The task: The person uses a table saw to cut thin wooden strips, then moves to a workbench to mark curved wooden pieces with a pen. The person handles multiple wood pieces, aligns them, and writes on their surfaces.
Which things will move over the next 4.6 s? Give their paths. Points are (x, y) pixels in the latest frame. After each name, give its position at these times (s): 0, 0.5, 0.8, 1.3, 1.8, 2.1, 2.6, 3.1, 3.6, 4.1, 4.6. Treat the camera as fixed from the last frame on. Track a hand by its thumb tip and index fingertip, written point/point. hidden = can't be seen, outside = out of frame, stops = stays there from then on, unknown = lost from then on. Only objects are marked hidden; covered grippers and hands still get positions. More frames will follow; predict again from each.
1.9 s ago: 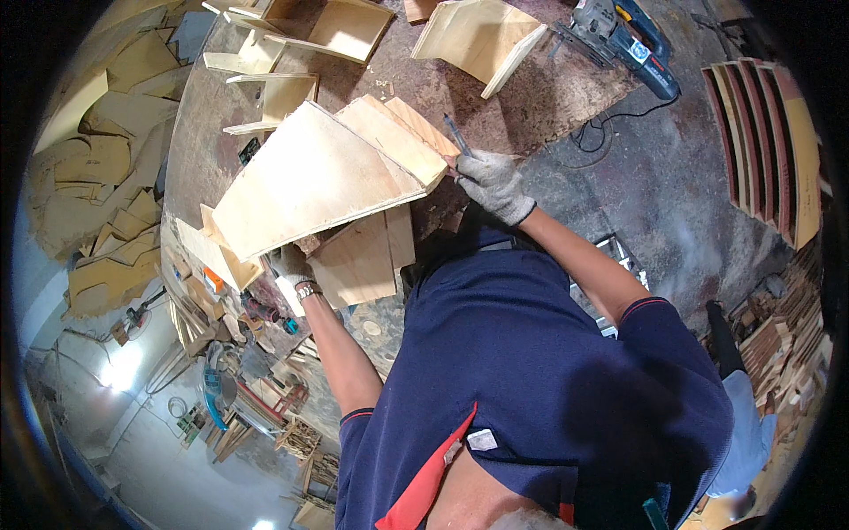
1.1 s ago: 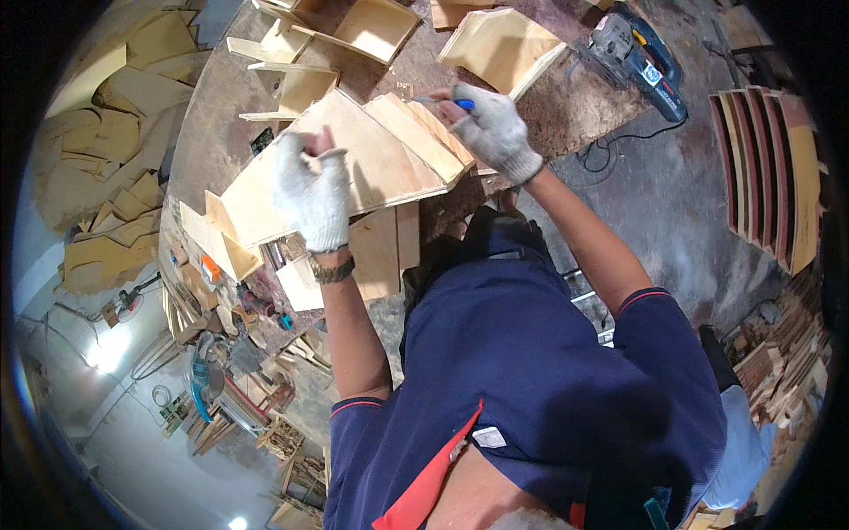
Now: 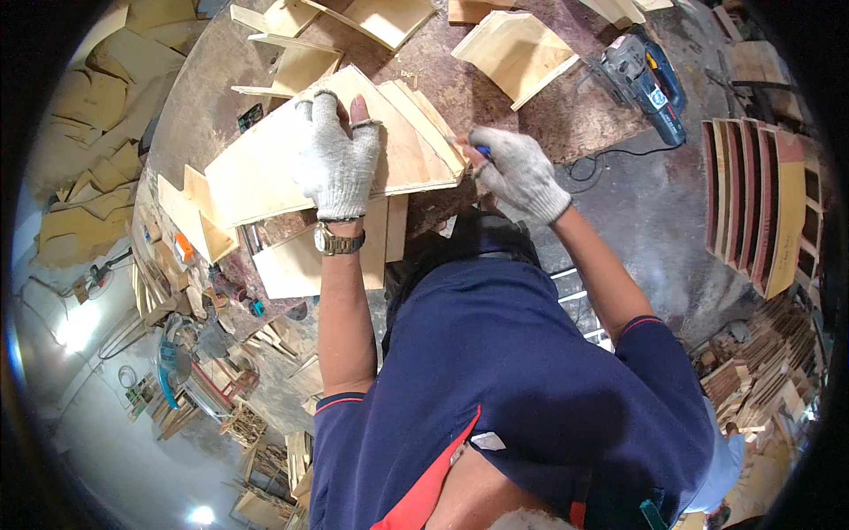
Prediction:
blue pen: (478, 148) (465, 110) (419, 88) (538, 178) (454, 91) (462, 88) (368, 291) (404, 257) (438, 212) (408, 183) (396, 172)
curved tapered plywood assembly: (329, 152) (328, 151) (326, 150) (320, 155) (318, 156) (335, 137) (272, 240) (328, 220) (336, 233) (317, 228) (313, 224)
flat tapered plywood panel: (308, 261) (308, 261) (308, 261) (308, 261) (308, 261) (326, 258) (321, 270) (359, 261) (383, 236) (407, 211) (405, 212)
left hand: (362, 104)/(342, 121) (363, 102)/(343, 119) (363, 104)/(344, 119) (368, 102)/(348, 108) (254, 224)/(265, 217) (267, 280)/(272, 270) (238, 260)/(268, 250) (284, 259)/(275, 246) (290, 267)/(280, 256) (288, 270)/(275, 260) (289, 270)/(271, 261)
right hand: (464, 151)/(467, 146) (449, 114)/(451, 109) (411, 93)/(416, 88) (521, 177)/(523, 177) (426, 109)/(433, 92) (427, 104)/(446, 98) (339, 280)/(373, 285) (408, 252)/(396, 238) (424, 220)/(432, 200) (387, 204)/(401, 166) (377, 185)/(394, 173)

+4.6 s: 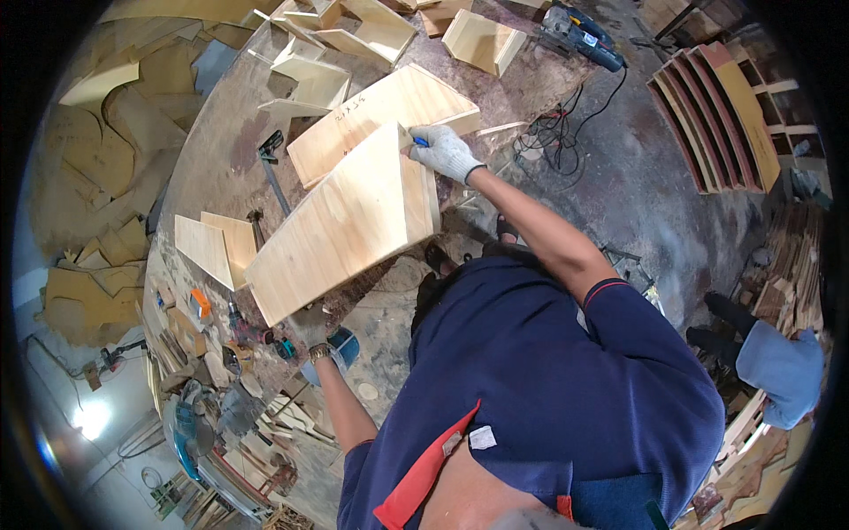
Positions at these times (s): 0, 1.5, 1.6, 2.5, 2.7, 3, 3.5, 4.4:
blue pen: (418, 142) (443, 147) (441, 147) hidden hidden hidden hidden hidden
curved tapered plywood assembly: (342, 225) (350, 223) (351, 222) (370, 213) (371, 212) (371, 214) (369, 214) (385, 194)
flat tapered plywood panel: (427, 212) (433, 211) (434, 209) hidden hidden hidden hidden (349, 277)
left hand: (319, 297)/(298, 291) (299, 301)/(285, 288) (297, 300)/(284, 288) (323, 298)/(319, 297) (324, 297)/(320, 296) (324, 298)/(317, 295) (320, 297)/(315, 294) (328, 286)/(322, 278)
right hand: (404, 154)/(415, 147) (426, 153)/(430, 149) (428, 153)/(431, 148) (446, 130)/(443, 122) (445, 131)/(443, 121) (448, 130)/(445, 119) (448, 130)/(446, 116) (468, 129)/(466, 121)

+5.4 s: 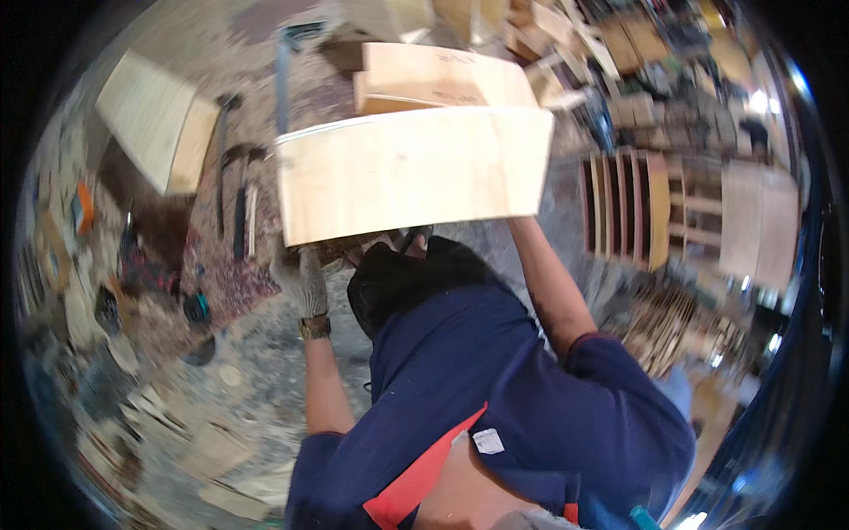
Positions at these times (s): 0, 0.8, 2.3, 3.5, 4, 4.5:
blue pen: hidden (487, 144) (497, 184) (501, 188) (513, 126) (492, 155)
curved tapered plywood assembly: (414, 170) (382, 165) (370, 164) (367, 167) (371, 163) (365, 161)
left hand: (304, 236)/(295, 226) (438, 226)/(440, 193) (412, 223)/(432, 194) (411, 220)/(427, 192) (410, 213)/(432, 194) (405, 213)/(426, 197)
right hand: (496, 148)/(494, 145) (475, 142)/(475, 137) (493, 176)/(487, 171) (488, 196)/(482, 205) (500, 124)/(497, 139) (488, 152)/(480, 162)

